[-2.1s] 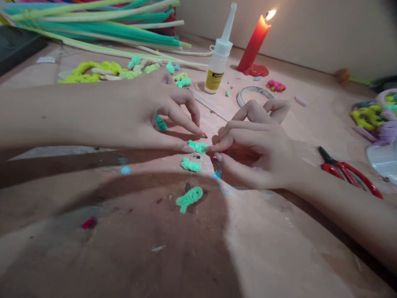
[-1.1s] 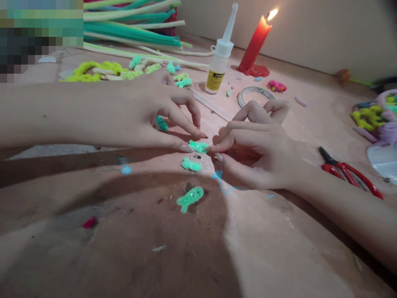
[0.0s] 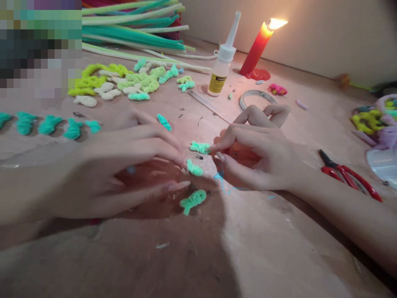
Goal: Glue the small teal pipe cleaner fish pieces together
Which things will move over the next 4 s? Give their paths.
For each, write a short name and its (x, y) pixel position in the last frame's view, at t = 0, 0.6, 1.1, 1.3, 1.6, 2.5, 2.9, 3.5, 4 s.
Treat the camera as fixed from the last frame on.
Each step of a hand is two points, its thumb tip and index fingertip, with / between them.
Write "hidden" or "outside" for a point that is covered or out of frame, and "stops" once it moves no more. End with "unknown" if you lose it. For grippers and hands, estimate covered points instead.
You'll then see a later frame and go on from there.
small glue bottle with yellow label: (220, 72) (220, 72) (220, 72) (220, 72) (220, 72) (220, 72) (221, 65) (242, 32) hidden
mint-teal pipe cleaner fish: hidden hidden hidden hidden hidden (180, 83) (187, 113) (177, 112) hidden
left hand: (177, 181)/(184, 169) (171, 194)/(145, 202) (175, 192)/(148, 203) (177, 196)/(143, 201) (164, 94)/(155, 95) (200, 115)/(197, 119) (206, 86)/(225, 102) (193, 81)/(216, 103) (215, 136)/(209, 128)
right hand: (219, 154)/(218, 158) (217, 152)/(220, 155) (213, 152)/(222, 150) (219, 144)/(228, 145) (222, 136)/(229, 140) (208, 76)/(232, 51) (207, 83)/(219, 82) outside/(239, 23) unknown

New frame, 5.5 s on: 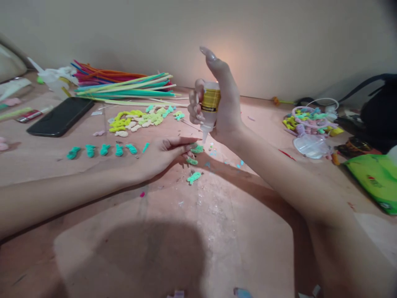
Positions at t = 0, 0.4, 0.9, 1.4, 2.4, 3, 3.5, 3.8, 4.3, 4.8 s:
small glue bottle with yellow label: (210, 106) (208, 112) (209, 117) (205, 115) (203, 105) (212, 105) (212, 106) (212, 107) (209, 111) (203, 122)
mint-teal pipe cleaner fish: (197, 148) (197, 148) (197, 149) (197, 148) (194, 140) stops
left hand: (195, 146)/(199, 140) (193, 145)/(199, 146) (197, 147)/(198, 140) (196, 146)/(198, 141) (192, 137)/(192, 134) (194, 138)/(192, 134) (193, 139)/(191, 136) (194, 137)/(191, 136) (194, 138)/(185, 135) (191, 137)/(185, 133)
right hand: (198, 30)/(202, 93) (210, 51)/(203, 105) (208, 50)/(206, 115) (197, 60)/(201, 110) (191, 106)/(186, 102) (189, 111)/(209, 106) (190, 111)/(208, 109) (191, 108)/(210, 107) (185, 126)/(210, 112) (177, 146)/(196, 128)

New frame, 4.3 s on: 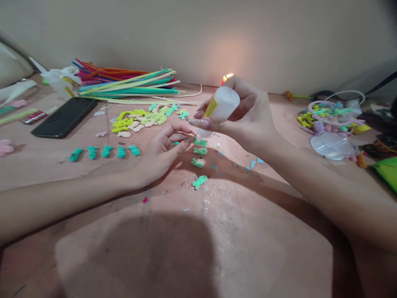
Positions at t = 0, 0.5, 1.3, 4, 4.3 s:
small glue bottle with yellow label: (219, 108) (211, 123) (228, 82) (181, 108) (181, 108)
mint-teal pipe cleaner fish: (200, 142) (200, 142) (200, 141) hidden (194, 153)
left hand: (200, 139)/(190, 135) (196, 139)/(190, 134) (198, 139)/(182, 142) unknown
right hand: (190, 127)/(218, 110) (181, 150)/(202, 128) (209, 96)/(223, 79) (194, 118)/(197, 118) (199, 165)/(196, 170)

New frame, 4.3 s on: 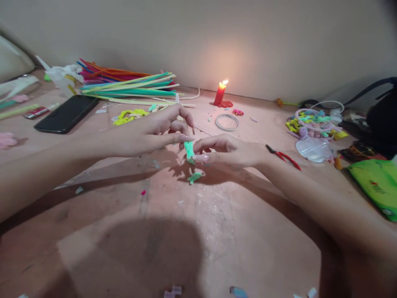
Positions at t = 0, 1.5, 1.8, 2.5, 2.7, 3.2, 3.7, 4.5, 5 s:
mint-teal pipe cleaner fish: (189, 150) (195, 142) (200, 140) (224, 125) (231, 119) (226, 125) (213, 140) (205, 141) (205, 141)
left hand: (193, 137)/(191, 132) (190, 149)/(189, 163) (192, 139)/(192, 148) (207, 121)/(192, 131) (207, 133)/(197, 138) (208, 140)/(199, 137) (207, 139)/(204, 131) (202, 134)/(199, 132) (198, 144)/(196, 141)
right hand: (193, 160)/(190, 165) (201, 138)/(197, 150) (207, 136)/(204, 149) (232, 125)/(223, 133) (238, 121)/(228, 128) (231, 125)/(224, 132) (217, 140)/(217, 147) (208, 139)/(213, 147) (208, 139)/(213, 148)

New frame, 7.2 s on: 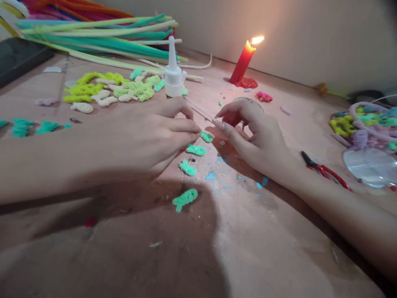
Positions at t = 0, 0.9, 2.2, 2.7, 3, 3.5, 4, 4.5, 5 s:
left hand: (208, 184)/(189, 154) (202, 179)/(188, 147) (190, 147)/(193, 146) (188, 141)/(191, 145) (189, 145)/(193, 143) (188, 143)/(194, 143) (195, 144)/(196, 141) (190, 145)/(197, 143) (199, 132)/(192, 138)
right hand: (215, 124)/(215, 125) (208, 132)/(213, 132) (210, 142)/(214, 146) (210, 141)/(213, 146) (210, 143)/(213, 146) (212, 142)/(213, 145) (211, 141)/(213, 145) (211, 139)/(214, 145) (210, 132)/(216, 144)

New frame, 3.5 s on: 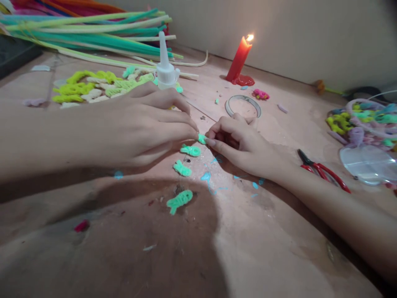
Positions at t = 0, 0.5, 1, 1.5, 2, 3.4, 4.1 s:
left hand: (181, 144)/(189, 143) (188, 144)/(191, 141) (183, 146)/(192, 143) (193, 131)/(187, 138) (195, 134)/(188, 139) (195, 133)/(187, 136) (197, 136)/(189, 139)
right hand: (207, 142)/(209, 145) (207, 141)/(209, 144) (206, 138)/(210, 145) (205, 131)/(211, 144) (203, 133)/(212, 144) (206, 137)/(211, 144) (205, 137)/(211, 145)

